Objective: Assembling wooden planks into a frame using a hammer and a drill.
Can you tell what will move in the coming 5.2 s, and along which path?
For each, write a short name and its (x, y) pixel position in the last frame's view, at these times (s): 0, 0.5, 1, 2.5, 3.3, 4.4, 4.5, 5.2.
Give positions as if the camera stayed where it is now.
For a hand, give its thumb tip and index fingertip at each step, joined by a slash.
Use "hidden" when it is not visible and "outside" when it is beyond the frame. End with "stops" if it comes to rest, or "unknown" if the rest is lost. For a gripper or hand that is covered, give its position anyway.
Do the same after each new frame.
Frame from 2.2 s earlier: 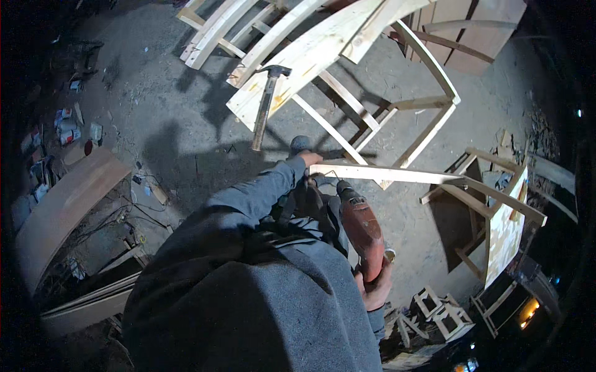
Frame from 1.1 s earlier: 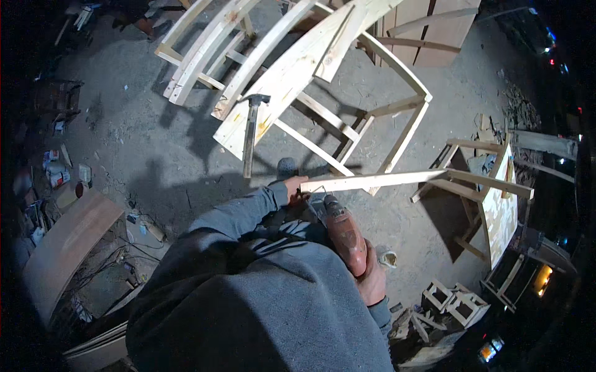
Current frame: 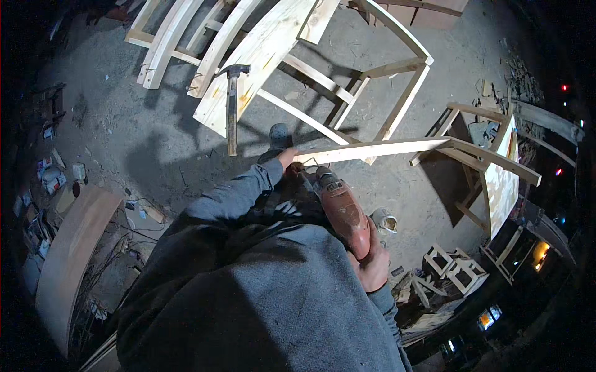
red electric drill: (344, 212) (343, 206) (339, 201) (335, 188) (335, 188) (354, 214) (354, 214) (341, 213)
left hand: (296, 146)/(302, 155) (296, 152)/(304, 163) (297, 149)/(305, 159) (295, 148)/(302, 159) (296, 152)/(301, 158) (296, 156)/(305, 165) (296, 155)/(307, 166) (297, 159)/(309, 169)
right hand: (346, 252)/(371, 215) (343, 241)/(369, 205) (340, 237)/(365, 200) (341, 220)/(358, 184) (339, 219)/(358, 184) (364, 257)/(382, 214) (364, 258)/(381, 215) (352, 253)/(370, 212)

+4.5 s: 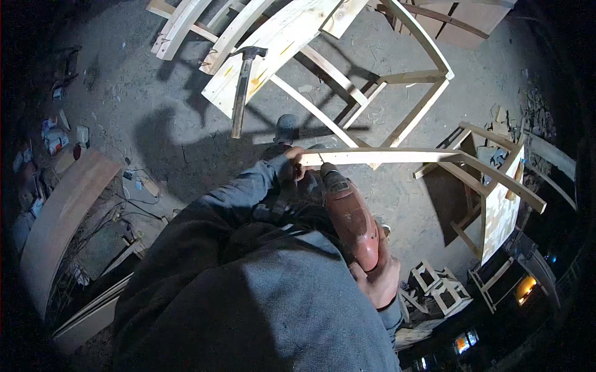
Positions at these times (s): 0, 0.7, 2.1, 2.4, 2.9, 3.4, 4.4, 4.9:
red electric drill: (350, 217) (338, 213) (331, 209) (329, 204) (330, 201) (329, 198) stops
right hand: (353, 264)/(378, 222) (342, 256)/(367, 217) (332, 243)/(359, 207) (330, 241)/(355, 207) (331, 237)/(355, 203) (330, 231)/(354, 195) (333, 227)/(352, 195) (333, 227)/(352, 194)

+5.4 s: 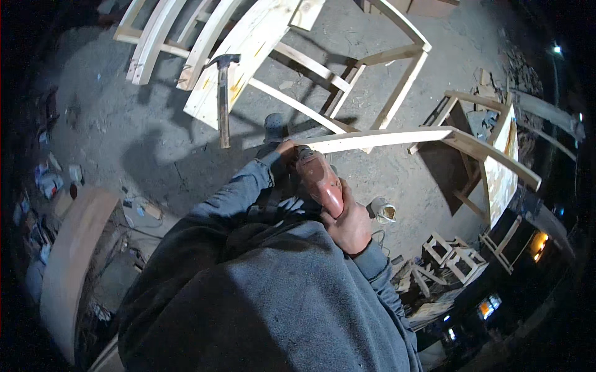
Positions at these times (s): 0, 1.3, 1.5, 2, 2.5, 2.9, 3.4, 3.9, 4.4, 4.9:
red electric drill: (320, 181) (336, 202) (343, 210) (409, 215) (412, 195) (412, 194) (404, 196) (409, 243) (345, 258) (288, 234)
L-shaped wooden frame piece: hidden (395, 136) (394, 135) (392, 135) (392, 134) (392, 135) (384, 139) (390, 145) (381, 168) (332, 188)
right hand: (326, 214)/(342, 178) (339, 227)/(360, 190) (346, 238)/(365, 201) (401, 237)/(409, 227) (398, 206)/(402, 200) (397, 203)/(402, 196) (392, 203)/(402, 194) (391, 233)/(393, 229) (329, 250)/(337, 248) (270, 218)/(270, 218)

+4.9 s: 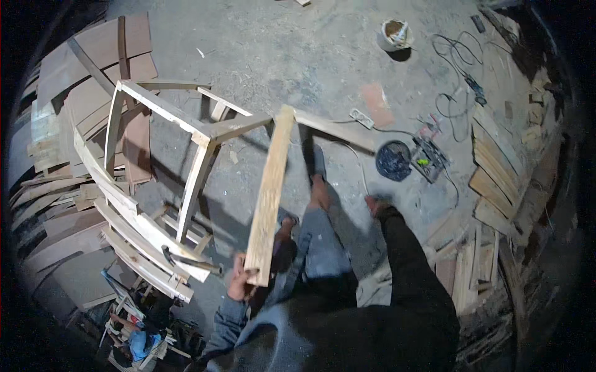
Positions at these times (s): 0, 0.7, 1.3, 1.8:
red electric drill: (375, 203) (337, 177) (314, 173) (314, 173)
L-shaped wooden frame piece: (275, 172) (261, 190) (260, 207) (266, 205)
left hand: (255, 270)/(253, 256) (245, 255)/(244, 243) (239, 254)/(245, 246) (263, 264)/(264, 250)
right hand: (368, 201)/(372, 198) (341, 179)/(343, 178) (250, 145)/(252, 143) (262, 153)/(265, 148)

